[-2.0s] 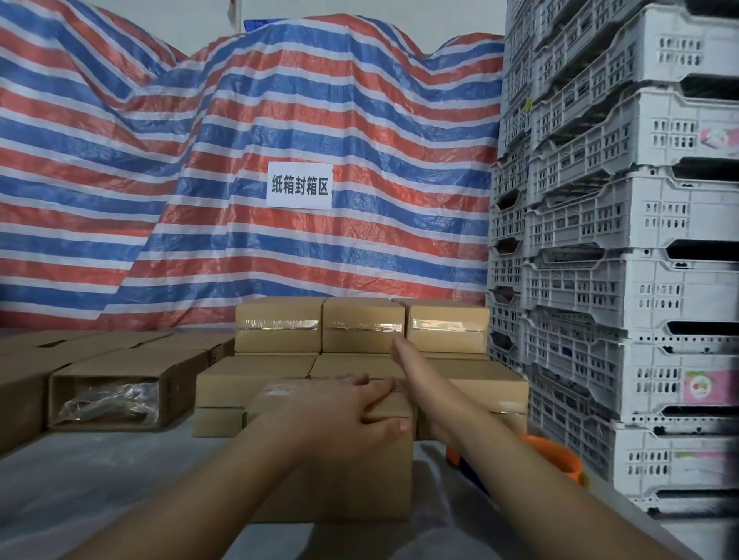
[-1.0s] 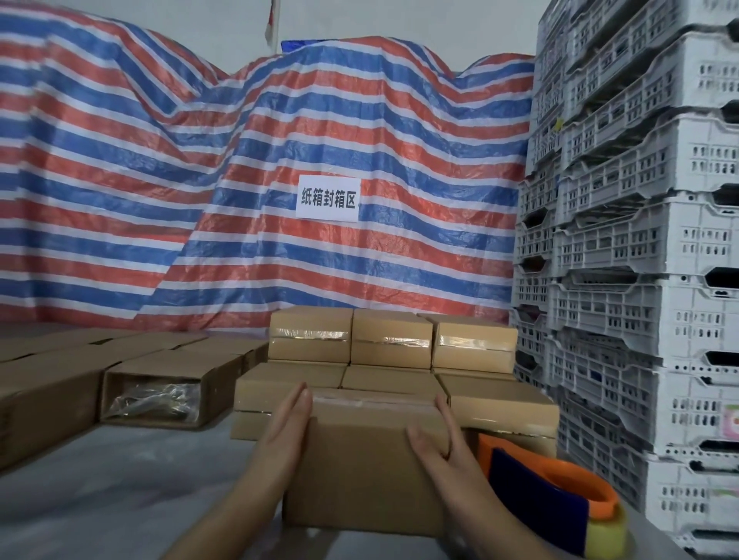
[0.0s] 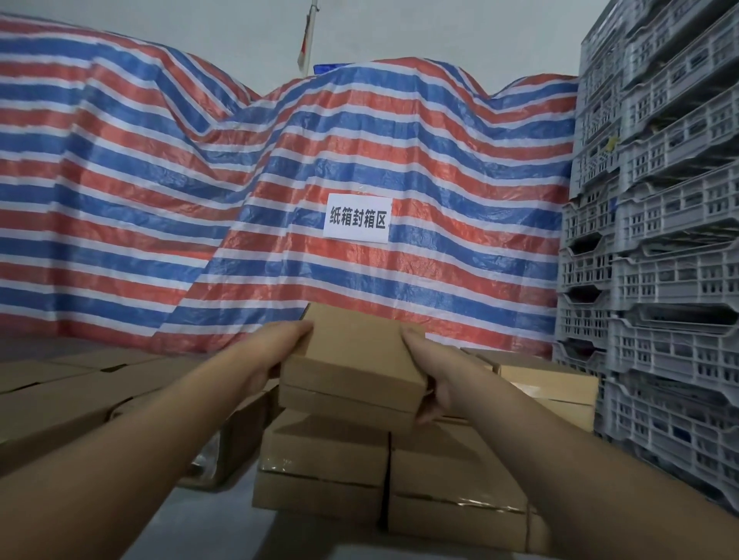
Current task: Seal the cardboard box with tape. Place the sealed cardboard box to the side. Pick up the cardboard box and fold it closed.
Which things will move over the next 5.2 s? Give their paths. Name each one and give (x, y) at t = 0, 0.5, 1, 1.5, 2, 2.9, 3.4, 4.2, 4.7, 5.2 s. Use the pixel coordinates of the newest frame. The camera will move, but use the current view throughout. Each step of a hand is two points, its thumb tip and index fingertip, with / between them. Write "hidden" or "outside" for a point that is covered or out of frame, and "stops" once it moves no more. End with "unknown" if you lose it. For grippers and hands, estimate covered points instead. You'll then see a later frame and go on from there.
brown cardboard box: (354, 366) (339, 395) (333, 395) (336, 388) stops
brown cardboard box: (46, 418) (46, 418) (46, 418) (46, 418) (46, 418) outside (121, 464) (389, 511) (402, 517) (416, 523)
left hand: (315, 320)/(316, 336) (301, 348)/(307, 357) (269, 337)/(276, 351) (168, 433)/(156, 491) outside outside outside/(4, 388) (340, 429)/(347, 437) unknown
right hand: (398, 324)/(407, 366) (371, 370)/(380, 384) (390, 339)/(388, 358) (239, 480)/(217, 534) outside/(41, 415) outside (165, 393)/(149, 403) (448, 443)/(448, 465) unknown

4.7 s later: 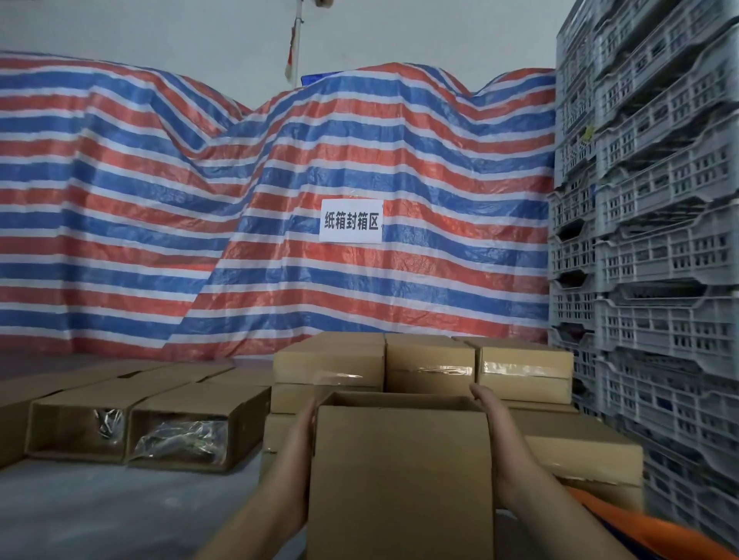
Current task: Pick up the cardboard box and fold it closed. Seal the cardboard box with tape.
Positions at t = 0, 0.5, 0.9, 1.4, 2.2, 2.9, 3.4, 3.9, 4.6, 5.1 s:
brown cardboard box: (392, 488) (404, 491) (401, 492) (400, 494) (400, 501) (405, 502) (404, 507) (406, 512) (412, 527) (418, 534)
orange and blue tape dispenser: (647, 533) (647, 533) (647, 533) (647, 533) (647, 533) (647, 533) (647, 533) (647, 533) (647, 533) outside

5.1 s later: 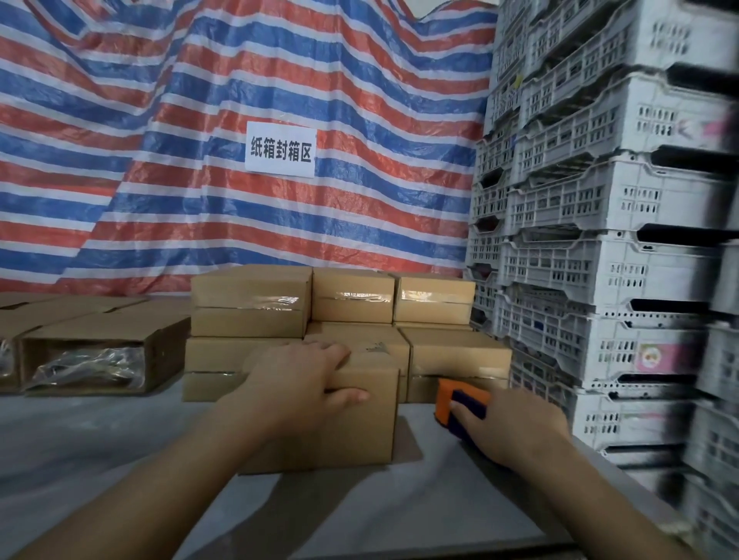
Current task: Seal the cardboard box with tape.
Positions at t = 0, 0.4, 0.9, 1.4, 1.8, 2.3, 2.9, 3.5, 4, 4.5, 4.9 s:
orange and blue tape dispenser: (479, 416) (467, 391) (379, 300) (357, 304) (365, 309) (363, 307) (343, 314) (346, 316) (349, 318) (422, 329) (429, 329)
left hand: (370, 386)/(354, 349) (368, 390)/(350, 350) (315, 312)/(334, 333) (303, 277)/(313, 285) (269, 307)/(278, 307) (244, 317)/(245, 313) (226, 348)/(222, 366) (245, 364)/(246, 401) (270, 341)/(266, 363) (271, 341)/(261, 365) (361, 374)/(337, 350)
right hand: (450, 396)/(490, 409) (461, 375)/(497, 406) (376, 250)/(368, 275) (347, 257)/(349, 281) (344, 264)/(350, 288) (337, 267)/(345, 288) (304, 281)/(332, 306) (306, 282)/(330, 305) (308, 284)/(332, 307) (370, 300)/(400, 319) (374, 305)/(403, 323)

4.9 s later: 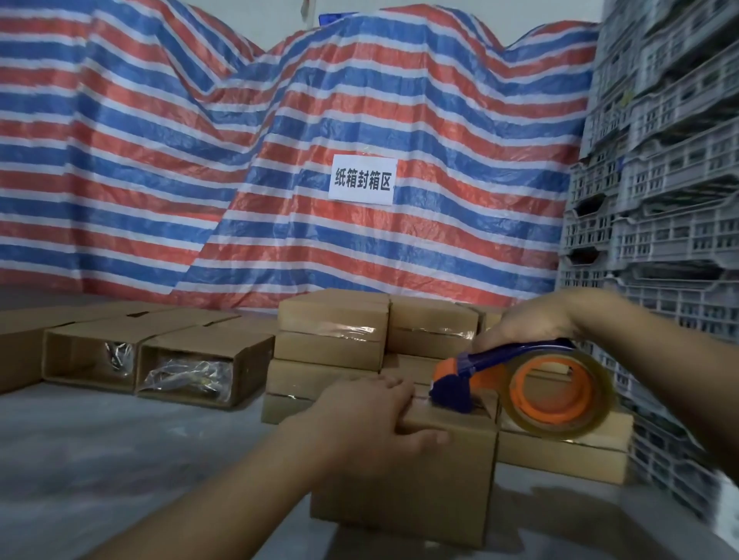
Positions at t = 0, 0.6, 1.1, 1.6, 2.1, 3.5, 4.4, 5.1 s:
brown cardboard box: (406, 471) (406, 465) (402, 462) (401, 462) (399, 462) (394, 459) (399, 455) (470, 308)
orange and blue tape dispenser: (533, 384) (586, 401) (594, 379) (620, 428) (602, 476) (576, 462) stops
left hand: (447, 427)/(418, 392) (441, 433)/(414, 377) (500, 451)/(472, 393) (501, 450)/(494, 393) (501, 454)/(491, 395) (504, 451)/(476, 396) (363, 454)/(351, 409) (443, 272)/(408, 252)
right hand: (462, 347)/(495, 369) (511, 362)/(548, 385) (530, 338)/(547, 363) (546, 373)/(582, 409) (544, 444)/(585, 436) (482, 381)/(455, 390) (427, 469)/(473, 397) (521, 292)/(530, 299)

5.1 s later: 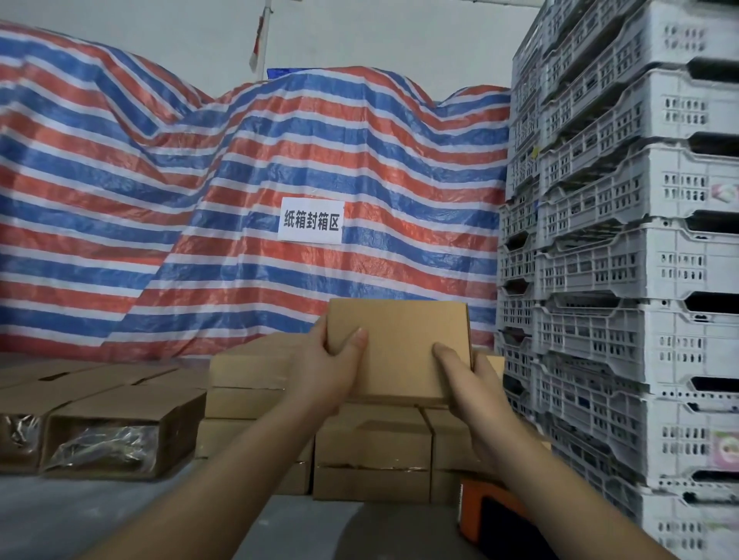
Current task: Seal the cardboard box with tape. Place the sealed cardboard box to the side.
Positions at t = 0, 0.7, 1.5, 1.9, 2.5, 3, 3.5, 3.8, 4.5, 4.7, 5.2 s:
brown cardboard box: (398, 352) (391, 372) (373, 385) (371, 386) (379, 380) stops
left hand: (364, 323)/(335, 303) (377, 368)/(360, 324) (364, 372)/(347, 339) (362, 387)/(345, 346) (314, 418)/(313, 432) (269, 440)/(259, 484) (130, 409)/(132, 437) outside outside outside outside
right hand: (436, 338)/(451, 341) (431, 347)/(433, 364) (383, 353)/(402, 336) (373, 376)/(382, 360) (318, 470)/(323, 474) (302, 527)/(334, 556) (188, 463)/(218, 487) outside/(16, 452) outside outside outside

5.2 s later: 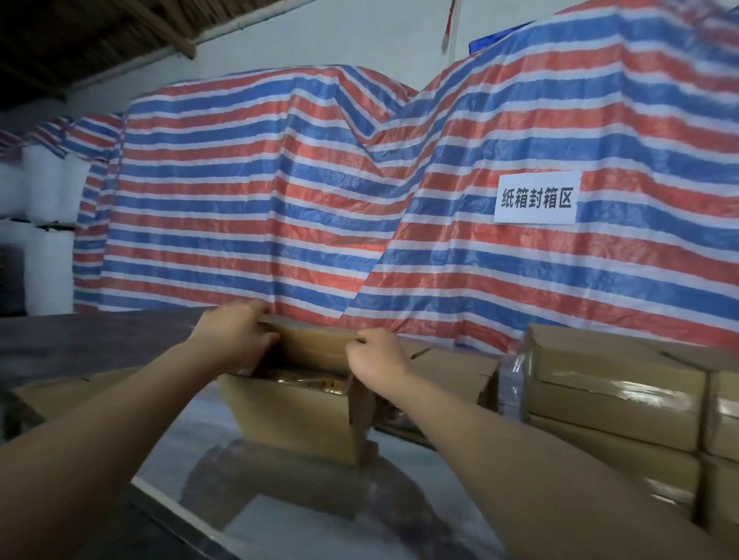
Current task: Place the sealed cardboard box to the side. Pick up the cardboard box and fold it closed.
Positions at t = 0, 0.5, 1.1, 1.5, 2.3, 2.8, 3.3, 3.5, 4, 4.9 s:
brown cardboard box: (300, 395) (475, 465) outside outside outside outside outside outside outside outside
left hand: (279, 330)/(277, 316) (475, 392)/(464, 389) (738, 428)/outside (680, 416)/outside outside/(724, 454) outside outside outside outside/(732, 458) outside/(728, 410)
right hand: (347, 346)/(342, 356) (559, 387)/(556, 398) outside outside outside outside outside outside outside outside

